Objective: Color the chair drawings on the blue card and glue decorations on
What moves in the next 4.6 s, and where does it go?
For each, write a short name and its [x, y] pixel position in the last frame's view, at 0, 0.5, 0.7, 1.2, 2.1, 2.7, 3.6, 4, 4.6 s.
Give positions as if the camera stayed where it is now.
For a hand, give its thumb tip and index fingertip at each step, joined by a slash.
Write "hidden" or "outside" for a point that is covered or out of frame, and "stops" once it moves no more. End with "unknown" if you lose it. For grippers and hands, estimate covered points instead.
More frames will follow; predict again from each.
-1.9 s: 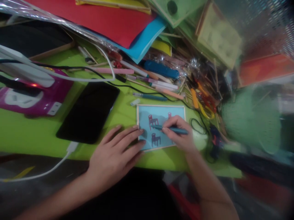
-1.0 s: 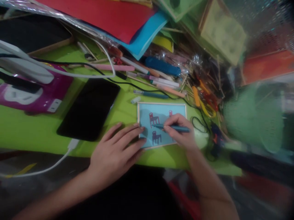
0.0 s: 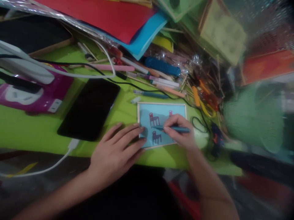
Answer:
right hand: [163, 128]/[167, 129] [164, 125]/[166, 124] [164, 124]/[167, 124] [164, 124]/[166, 123] [164, 123]/[167, 122] [164, 123]/[167, 121] [166, 124]/[169, 125] stops

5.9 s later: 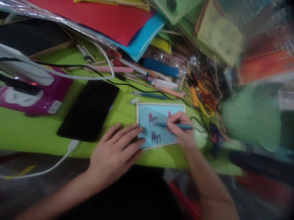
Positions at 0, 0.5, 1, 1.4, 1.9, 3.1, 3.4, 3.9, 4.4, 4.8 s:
teal marker pen: [175, 125] [172, 120] [170, 120] [169, 120] [169, 122] [169, 120] [169, 120] [169, 119] stops
right hand: [168, 124]/[170, 125] [163, 118]/[167, 119] [161, 119]/[165, 120] [161, 119]/[165, 120] [161, 120]/[164, 122] [160, 118]/[164, 119] [161, 119]/[164, 120] [160, 118]/[164, 119] [162, 117]/[165, 118] [163, 117]/[166, 118]

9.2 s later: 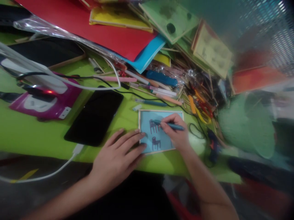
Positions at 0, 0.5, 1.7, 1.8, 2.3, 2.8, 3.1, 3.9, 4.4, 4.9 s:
teal marker pen: [168, 125] [169, 124] [168, 125] [168, 125] [174, 124] [176, 128] [172, 131] [169, 132] [173, 132] [175, 129]
right hand: [161, 123]/[163, 124] [163, 122]/[165, 124] [161, 123]/[164, 124] [161, 123]/[163, 124] [169, 121]/[170, 123] [170, 126]/[172, 127] [164, 130]/[168, 129] [162, 131]/[165, 132] [166, 130]/[169, 131] [168, 126]/[171, 128]

